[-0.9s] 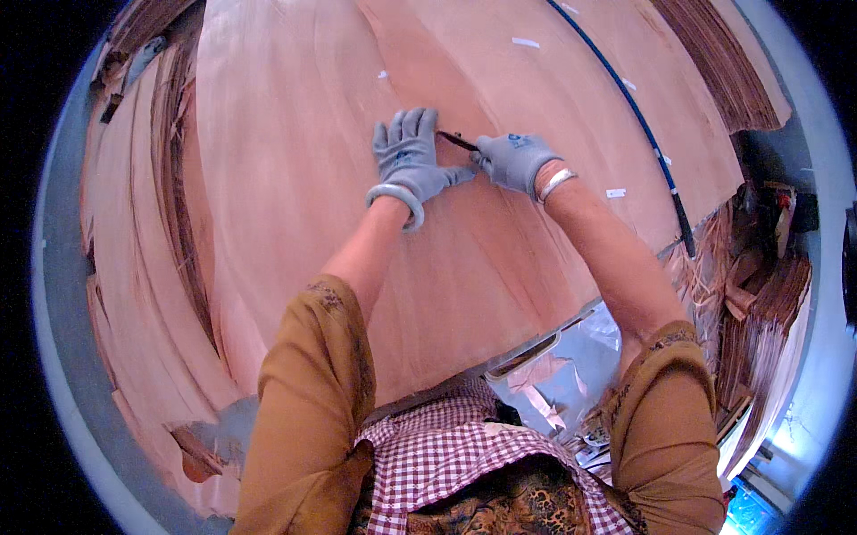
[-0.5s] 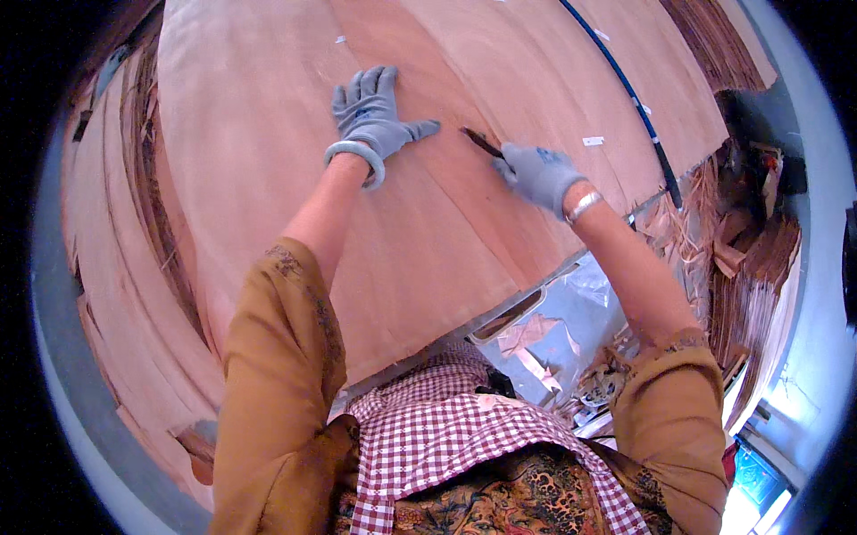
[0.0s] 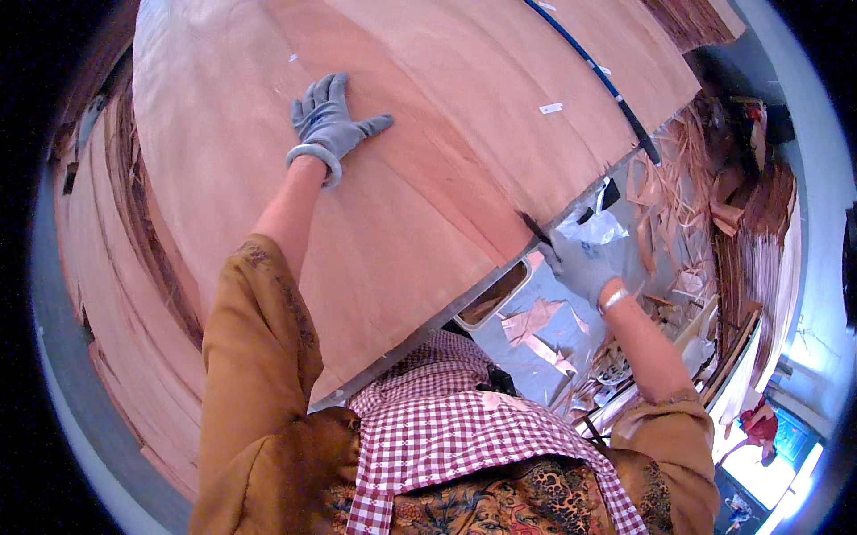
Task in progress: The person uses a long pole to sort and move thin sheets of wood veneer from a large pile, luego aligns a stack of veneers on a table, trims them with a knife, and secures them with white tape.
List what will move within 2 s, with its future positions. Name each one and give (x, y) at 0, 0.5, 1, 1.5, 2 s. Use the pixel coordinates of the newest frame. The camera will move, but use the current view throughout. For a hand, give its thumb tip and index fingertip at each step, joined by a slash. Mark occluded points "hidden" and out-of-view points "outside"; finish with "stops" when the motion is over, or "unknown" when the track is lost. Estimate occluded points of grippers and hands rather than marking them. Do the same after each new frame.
small dark knife: (534, 227) (469, 201) (469, 200) (469, 198) (534, 190)
long reddish veneer strip: (325, 33) (325, 33) (303, 9) (141, 46) (160, 31)
left hand: (385, 119)/(342, 74) (390, 119)/(342, 74) (355, 62)/(340, 62) (222, 77)/(221, 63) (406, 154)/(381, 133)
right hand: (546, 249)/(558, 249) (488, 216)/(483, 204) (485, 212)/(488, 200) (484, 211)/(485, 198) (537, 206)/(533, 186)

